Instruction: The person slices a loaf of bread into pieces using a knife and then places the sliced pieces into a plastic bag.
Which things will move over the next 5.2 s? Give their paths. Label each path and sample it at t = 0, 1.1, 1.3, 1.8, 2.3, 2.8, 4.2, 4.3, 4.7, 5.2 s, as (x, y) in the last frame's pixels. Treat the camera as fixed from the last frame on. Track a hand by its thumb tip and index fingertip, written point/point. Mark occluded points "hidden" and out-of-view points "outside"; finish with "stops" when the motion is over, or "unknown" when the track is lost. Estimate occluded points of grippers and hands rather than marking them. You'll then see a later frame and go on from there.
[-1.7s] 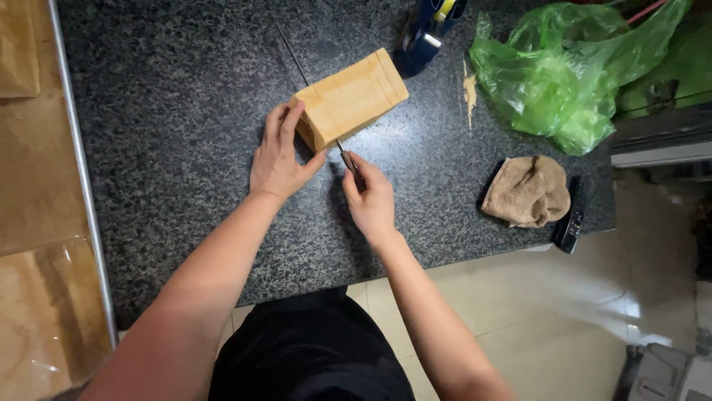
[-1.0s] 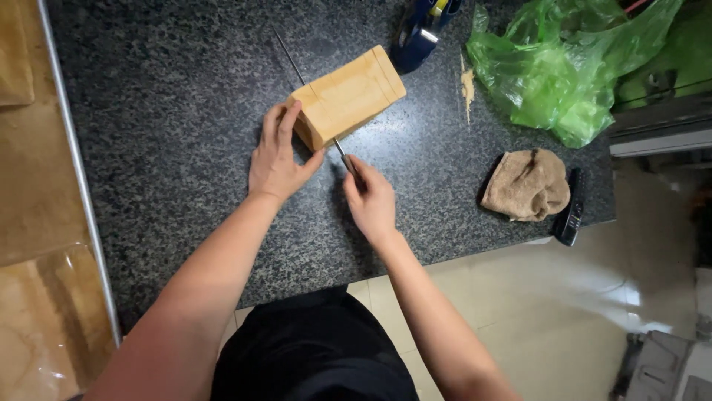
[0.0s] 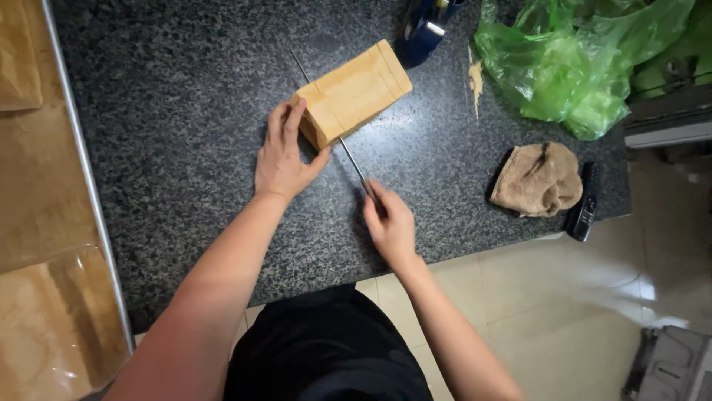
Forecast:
long bread knife with dark handle: (338, 134) (358, 171) (336, 129) (357, 172) (328, 114) (348, 156) (360, 182) (346, 156) (336, 139) (322, 116)
right hand: (369, 200)/(371, 183) (382, 229)/(386, 213) (365, 192)/(367, 176) (382, 226)/(386, 210) (358, 177)/(361, 159) (376, 212)/(380, 196) (383, 233)/(387, 217) (374, 217)/(379, 202) (366, 203)/(368, 188) (355, 182)/(357, 165)

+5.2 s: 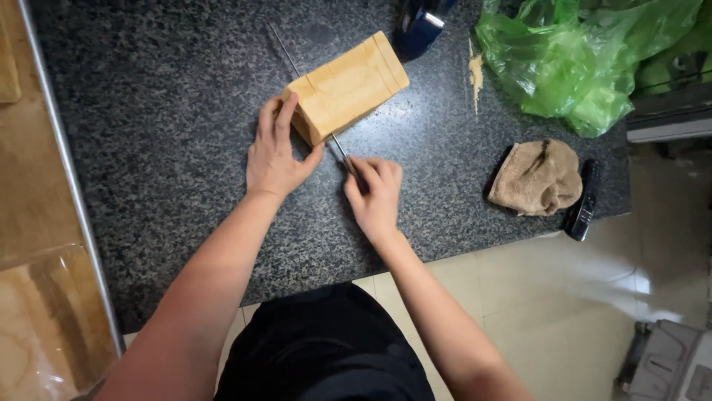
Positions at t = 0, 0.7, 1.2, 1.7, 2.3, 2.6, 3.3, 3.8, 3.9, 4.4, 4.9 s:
long bread knife with dark handle: (317, 107) (325, 121) (356, 177) (317, 111) (311, 105) (344, 163) (341, 158) (321, 106) (329, 111) (337, 136) (342, 153)
left hand: (319, 145)/(290, 94) (320, 143)/(291, 92) (318, 144)/(290, 92) (319, 144)/(290, 92) (318, 150)/(289, 92) (317, 149)/(289, 92) (315, 148)/(288, 91) (314, 150)/(285, 89) (316, 149)/(279, 86) (287, 103)/(250, 83) (301, 92)/(268, 72)
right hand: (350, 177)/(353, 159) (357, 189)/(359, 172) (379, 232)/(383, 215) (349, 183)/(347, 159) (344, 177)/(341, 152) (369, 222)/(368, 201) (369, 220)/(366, 198) (353, 181)/(350, 157) (361, 191)/(362, 168) (372, 213)/(375, 189) (380, 225)/(381, 202)

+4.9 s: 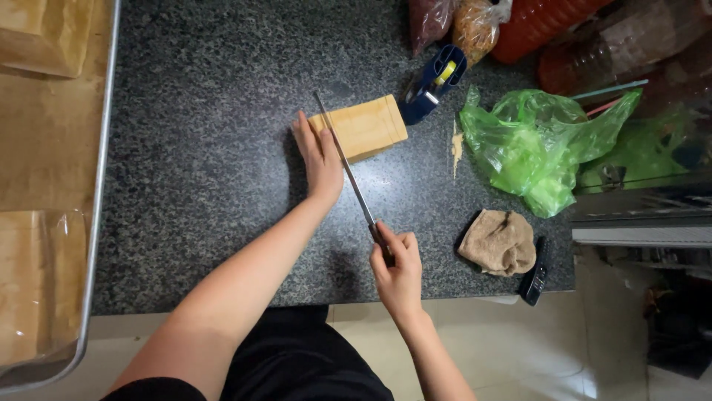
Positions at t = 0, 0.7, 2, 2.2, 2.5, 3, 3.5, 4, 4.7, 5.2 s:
long bread knife with dark handle: (353, 179) (354, 182) (329, 133) (349, 190) (348, 189) (343, 186) (332, 141) (349, 202) (335, 166) (328, 148)
left hand: (324, 130)/(299, 113) (324, 131)/(305, 112) (322, 131)/(305, 111) (321, 131)/(303, 112) (321, 130)/(305, 110) (319, 131)/(302, 112) (320, 132)/(304, 112) (321, 175)/(301, 117) stops
right hand: (375, 246)/(379, 224) (379, 249)/(381, 227) (350, 197)/(353, 175) (368, 254)/(372, 233) (368, 250)/(372, 234) (363, 247)/(367, 231) (350, 202)/(353, 184) (367, 256)/(372, 238) (353, 228)/(358, 209) (346, 208)/(349, 190)

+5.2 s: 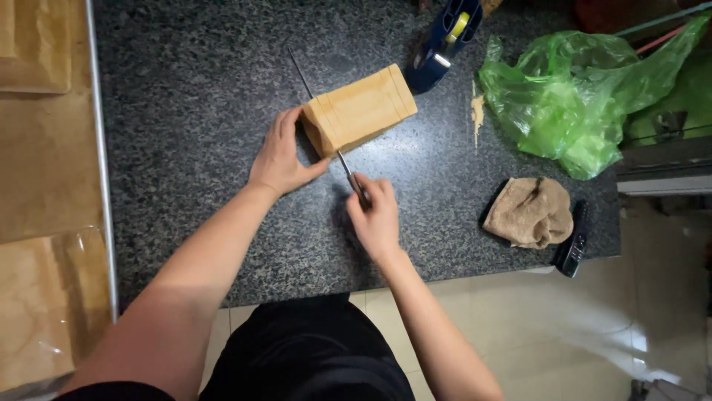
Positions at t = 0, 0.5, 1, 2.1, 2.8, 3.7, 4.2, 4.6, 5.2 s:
long bread knife with dark handle: (329, 131) (357, 195) (323, 128) (351, 193) (350, 192) (350, 188) (337, 159) (334, 149) (350, 187)
right hand: (354, 194)/(356, 176) (378, 251)/(382, 233) (350, 189)/(350, 170) (371, 249)/(376, 232) (370, 250)/(375, 232) (372, 243)/(376, 225) (362, 224)/(366, 206) (359, 210)/(361, 194) (370, 241)/(374, 223)

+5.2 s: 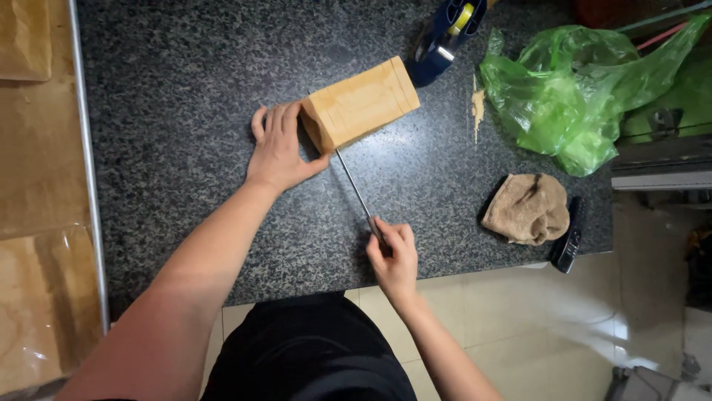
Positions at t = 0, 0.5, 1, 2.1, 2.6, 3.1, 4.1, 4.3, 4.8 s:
long bread knife with dark handle: (353, 183) (339, 152) (332, 137) (337, 149) (330, 137) (353, 190) (318, 115) stops
right hand: (372, 237)/(377, 220) (364, 219)/(368, 202) (356, 199)/(359, 181) (356, 207)/(360, 190) (351, 194)/(355, 176) (372, 244)/(378, 228) (343, 182)/(347, 164) stops

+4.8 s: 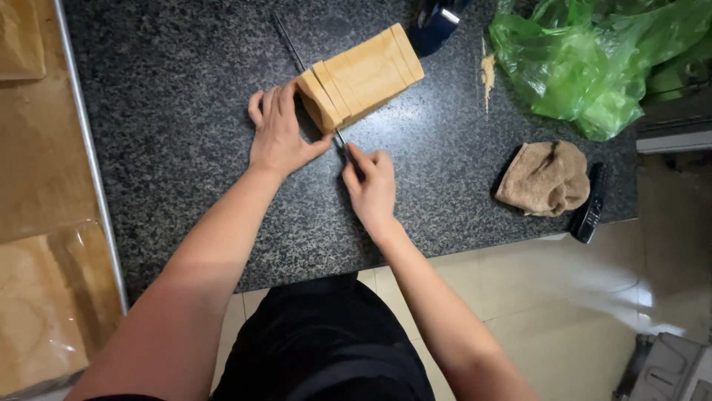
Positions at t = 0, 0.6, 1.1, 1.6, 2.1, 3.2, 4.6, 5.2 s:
loaf of bread: (359, 79) (360, 79) (358, 81) (358, 85) (364, 89) (331, 68) outside (196, 108)
long bread knife with dark handle: (320, 100) (333, 121) (342, 148) (337, 99) (450, 141) (423, 154) stops
left hand: (329, 139)/(295, 79) (329, 138)/(296, 79) (326, 139)/(295, 79) (329, 141)/(292, 78) (335, 141)/(299, 78) (299, 79)/(268, 46) outside (162, 98)/(207, 79)
right hand: (351, 168)/(353, 149) (356, 190)/(354, 163) (371, 214)/(367, 189) (374, 182)/(374, 155) (470, 199)/(473, 180) (381, 42)/(379, 50) outside (264, 153)/(243, 110)

